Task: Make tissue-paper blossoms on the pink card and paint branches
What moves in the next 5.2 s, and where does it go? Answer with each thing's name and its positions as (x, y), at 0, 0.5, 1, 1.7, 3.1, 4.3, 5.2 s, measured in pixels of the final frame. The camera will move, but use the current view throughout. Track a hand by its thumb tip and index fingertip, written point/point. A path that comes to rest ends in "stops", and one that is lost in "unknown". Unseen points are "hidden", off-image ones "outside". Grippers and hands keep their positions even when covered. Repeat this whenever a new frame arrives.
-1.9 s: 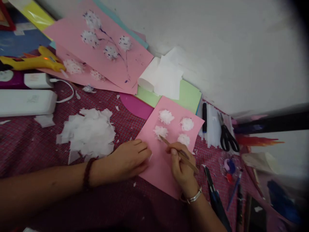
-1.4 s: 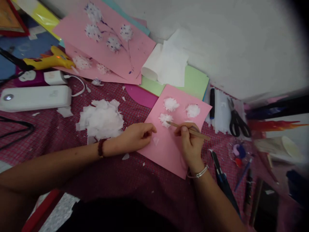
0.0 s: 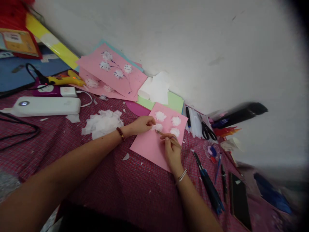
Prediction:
wooden stick tool: (169, 139) (176, 141) (167, 141) (170, 144) (174, 141) (174, 140) (170, 142)
small white tissue piece: hidden hidden hidden hidden (120, 139) (153, 126) (158, 128)
left hand: (151, 127)/(154, 126) (153, 127)/(159, 127) (153, 127)/(159, 126) (147, 122)/(152, 117) (117, 142)/(118, 142) (150, 126)/(151, 126) (153, 129)/(157, 128)
right hand: (167, 138)/(163, 138) (174, 140)/(170, 139) (165, 141)/(160, 140) (167, 143)/(163, 142) (170, 138)/(167, 139) (172, 137)/(167, 138) (168, 140)/(163, 140)

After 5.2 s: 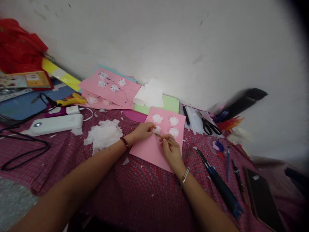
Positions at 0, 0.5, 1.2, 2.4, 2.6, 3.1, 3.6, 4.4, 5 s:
pink card with four white tissue blossoms: (158, 139) (158, 139) (158, 139) (160, 129) (161, 128) (160, 145) stops
wooden stick tool: (167, 141) (158, 143) (177, 140) (192, 135) (207, 136) (188, 154) (183, 163) (168, 177) (187, 169)
left hand: (151, 132)/(155, 130) (148, 128)/(152, 125) (148, 127)/(151, 125) unknown
right hand: (165, 139)/(160, 140) (158, 146)/(153, 145) (175, 137)/(171, 139) (190, 133)/(187, 133) (204, 131)/(200, 130) (186, 151)/(182, 152) (179, 162)/(174, 162) (164, 174)/(159, 169) (182, 168)/(175, 164)

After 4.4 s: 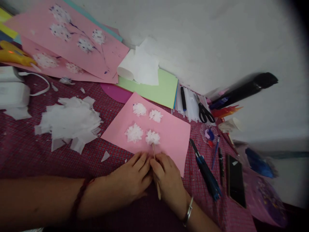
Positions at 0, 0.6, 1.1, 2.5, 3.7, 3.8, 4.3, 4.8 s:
pink card with four white tissue blossoms: (150, 133) (150, 133) (150, 133) (150, 133) (151, 141) (148, 140) (147, 137) (147, 137)
wooden stick tool: (156, 171) (182, 167) (161, 165) (201, 146) (193, 150) (191, 148) (173, 116) (168, 116)
left hand: (147, 191)/(153, 173) (149, 190)/(155, 169) (150, 189)/(155, 170) (161, 166)/(163, 165) (122, 163)/(129, 156) (129, 174)/(138, 169) (138, 176)/(143, 168) (139, 176)/(143, 167)
right hand: (153, 169)/(148, 162) (175, 164)/(168, 160) (158, 164)/(151, 159) (202, 144)/(194, 141) (192, 147)/(185, 144) (188, 145)/(182, 141) (173, 114)/(165, 116) (166, 114)/(160, 121)

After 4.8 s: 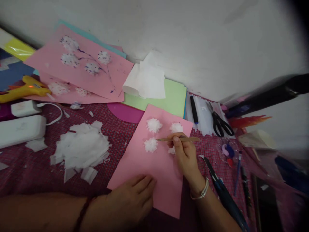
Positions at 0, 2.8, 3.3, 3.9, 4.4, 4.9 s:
wooden stick tool: (178, 139) (185, 177) (178, 170) (182, 160) (188, 163) (173, 147)
small white tissue piece: hidden hidden (120, 159) (138, 145) (141, 142) hidden
left hand: (149, 208)/(153, 196) outside (120, 157)/(118, 157) (139, 143)/(136, 146) (137, 139)/(136, 144) (142, 129)/(142, 136)
right hand: (176, 137)/(169, 144) (180, 177)/(174, 178) (176, 169)/(169, 167) (181, 158)/(175, 156) (186, 162)/(179, 157) (170, 146)/(165, 149)

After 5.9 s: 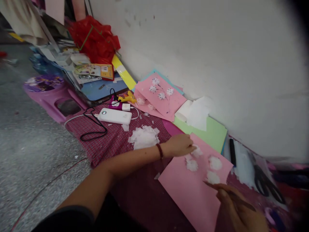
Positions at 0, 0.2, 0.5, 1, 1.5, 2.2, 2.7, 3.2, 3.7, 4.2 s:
wooden stick tool: (229, 195) (224, 200) (204, 215) (191, 210) stops
yellow hot glue gun: (127, 99) (127, 99) (129, 96) (163, 101) (258, 141) (246, 159) (232, 161) (229, 163) (228, 163) (219, 167)
left hand: (195, 144)/(187, 147) (160, 106)/(157, 108) (133, 99)/(125, 99) (164, 122)/(153, 118) (195, 201)/(204, 196) (187, 152)/(186, 153) (193, 158)/(196, 160) (188, 152)/(187, 154) (198, 172)/(197, 174) (198, 184)/(197, 185)
right hand: (219, 193)/(211, 185) (217, 201)/(210, 192) (205, 207)/(196, 198) (201, 179)/(192, 167) (234, 153)/(234, 153) (248, 170)/(231, 163) (232, 171)/(223, 170) (229, 172)/(219, 170) (230, 172)/(223, 176) (224, 175)/(220, 180)

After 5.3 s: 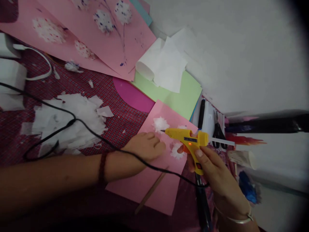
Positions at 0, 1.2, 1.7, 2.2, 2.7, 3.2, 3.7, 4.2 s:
yellow hot glue gun: (189, 141) (182, 150) (185, 150) (213, 141) hidden outside hidden hidden
left hand: (159, 147)/(158, 150) (162, 167)/(159, 167) (160, 166)/(158, 168) (158, 168)/(158, 168) (154, 188)/(150, 188) (64, 228)/(62, 214) outside (148, 167)/(147, 162)
right hand: (194, 149)/(191, 164) (187, 162)/(186, 169) (190, 161)/(190, 170) (221, 156)/(195, 157) unknown

